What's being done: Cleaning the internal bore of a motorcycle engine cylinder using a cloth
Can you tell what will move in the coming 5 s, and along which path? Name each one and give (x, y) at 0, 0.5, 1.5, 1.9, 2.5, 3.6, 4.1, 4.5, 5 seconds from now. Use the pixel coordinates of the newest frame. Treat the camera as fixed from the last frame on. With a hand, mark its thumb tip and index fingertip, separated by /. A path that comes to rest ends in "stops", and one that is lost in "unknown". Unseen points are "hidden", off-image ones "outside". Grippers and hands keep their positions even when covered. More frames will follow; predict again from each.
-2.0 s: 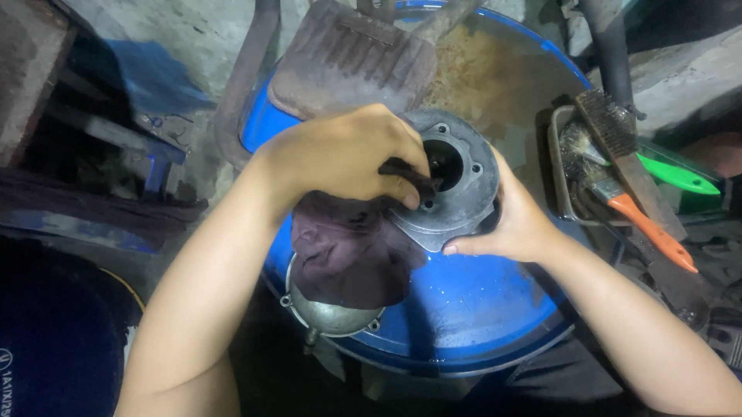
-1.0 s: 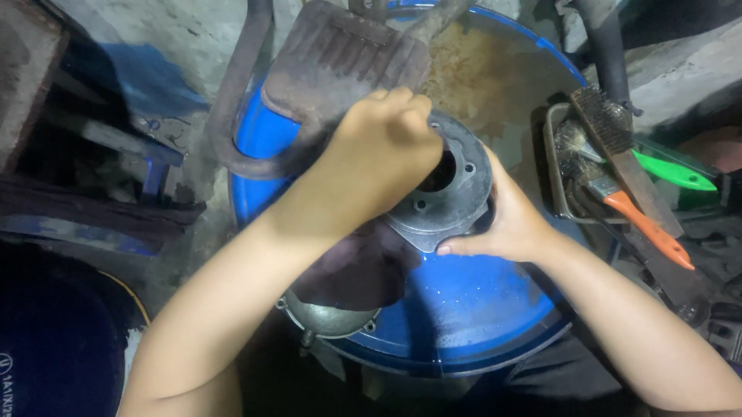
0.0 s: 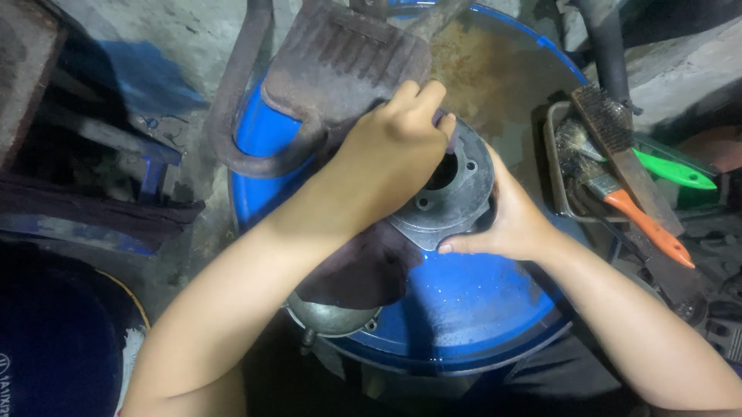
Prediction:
dark purple cloth: (359, 259) (362, 255) (357, 251) (359, 251) (359, 252) (353, 252) (371, 225) (362, 188) (364, 191)
left hand: (444, 116)/(422, 128) (463, 117)/(480, 112) (475, 139)/(467, 128) (478, 149)/(464, 143) (469, 128)/(494, 136) (400, 213)/(417, 227) (396, 218)/(387, 234) (460, 235)/(439, 257) (409, 256)/(412, 278)

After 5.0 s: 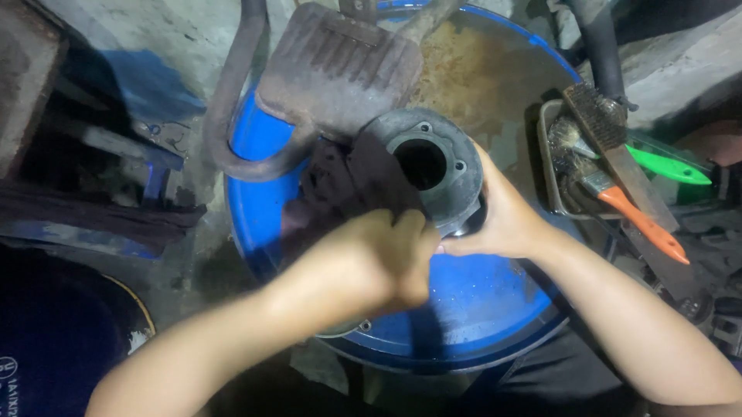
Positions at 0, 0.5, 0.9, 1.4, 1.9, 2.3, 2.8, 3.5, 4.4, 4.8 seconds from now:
dark purple cloth: (351, 191) (347, 198) (349, 193) (353, 199) (353, 205) (355, 204) (357, 200) (356, 219) (354, 246) (356, 223)
left hand: (397, 255)/(400, 276) (409, 239)/(410, 267) (408, 249)/(416, 237) (364, 277)/(426, 233) (398, 283)/(444, 236) (406, 281)/(445, 225) (369, 283)/(425, 234) (310, 225)/(332, 207) (382, 226)/(400, 210) (388, 214)/(390, 218)

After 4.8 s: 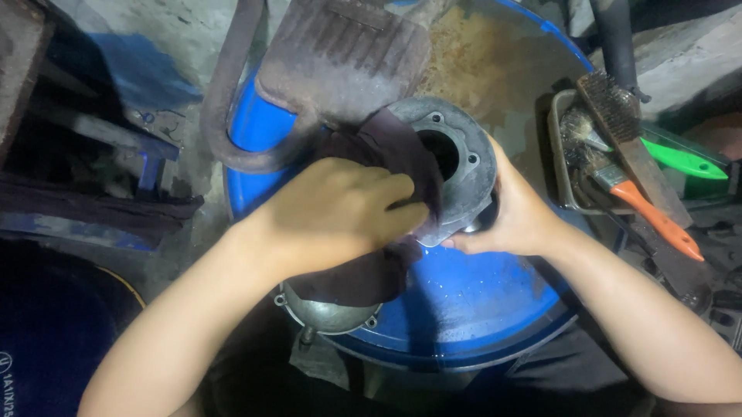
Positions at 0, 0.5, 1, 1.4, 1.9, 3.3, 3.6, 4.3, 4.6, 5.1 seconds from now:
dark purple cloth: (365, 220) (373, 188) (362, 182) (364, 176) (364, 176) (357, 164) (352, 160) (340, 184) (343, 186) (364, 248)
left hand: (399, 210)/(400, 214) (408, 207)/(399, 221) (412, 250)/(427, 244) (389, 230)/(411, 224) (402, 226)/(424, 221) (429, 216)/(428, 220) (440, 201)/(440, 214) (455, 219)/(526, 158) (479, 230)/(517, 140) (411, 234)/(459, 141)
right hand: (446, 243)/(464, 126) (447, 244)/(463, 126) (448, 243)/(469, 116) (447, 243)/(468, 119) (449, 243)/(466, 120) (445, 244)/(463, 125) (448, 243)/(464, 126) (445, 247)/(472, 118) (453, 257)/(476, 122) (450, 251)/(465, 125)

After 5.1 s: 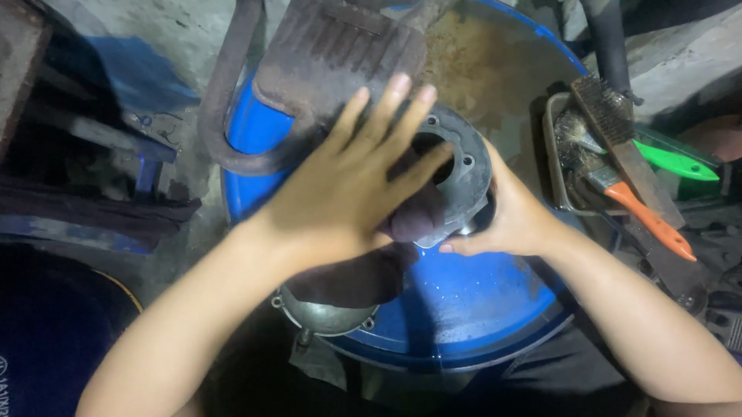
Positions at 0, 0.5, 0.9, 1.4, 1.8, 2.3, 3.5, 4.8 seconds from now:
dark purple cloth: (359, 249) (355, 232) (347, 222) (341, 232) (343, 246) (343, 251) (347, 268) (351, 266)
left hand: (406, 234)/(452, 143) (364, 215)/(393, 101) (367, 191)/(367, 122) (391, 161)/(398, 129) (400, 191)/(394, 171) (418, 187)/(400, 167) (466, 225)/(398, 199) (476, 195)/(418, 191)

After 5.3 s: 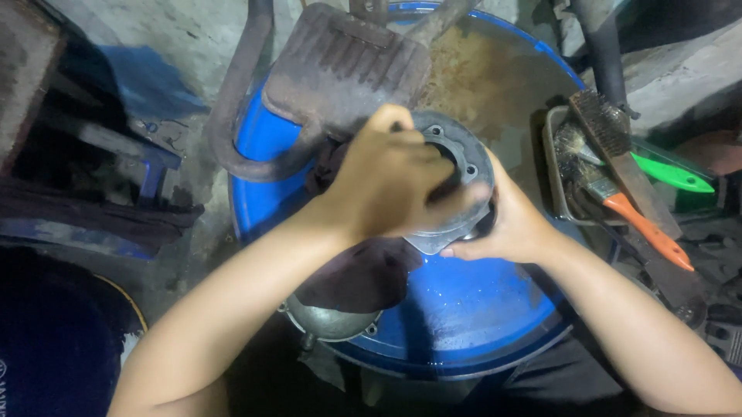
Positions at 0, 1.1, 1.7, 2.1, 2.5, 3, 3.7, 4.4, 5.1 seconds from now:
dark purple cloth: (362, 266) (339, 198) (356, 211) (353, 236) (370, 259) (367, 262) (355, 248) (351, 237) (353, 238)
left hand: (482, 187)/(424, 199) (496, 197)/(420, 238) (424, 73)/(384, 115) (426, 149)/(437, 170) (402, 125)/(444, 105) (415, 142)/(473, 81) (413, 126)/(437, 96) (401, 142)/(378, 143) (413, 136)/(440, 132)

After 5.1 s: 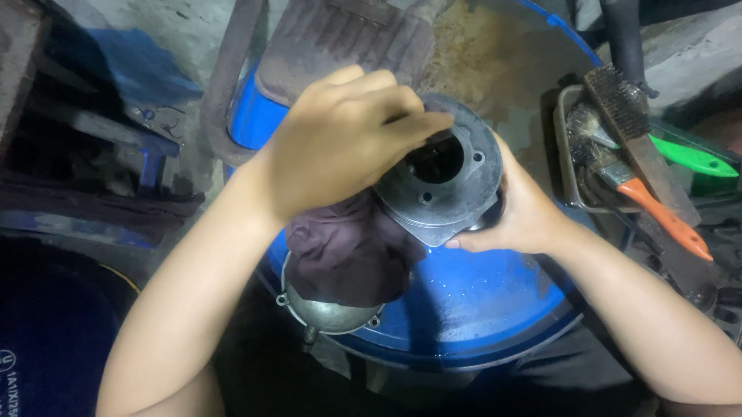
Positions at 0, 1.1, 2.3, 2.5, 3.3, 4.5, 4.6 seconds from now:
dark purple cloth: (350, 234) (356, 210) (356, 256) (358, 260) (360, 261) stops
left hand: (414, 123)/(443, 118) (384, 158)/(377, 117) (470, 179)/(418, 186) (476, 186)/(424, 184) (491, 218)/(463, 167) (496, 214)/(476, 163) (496, 213)/(482, 153)

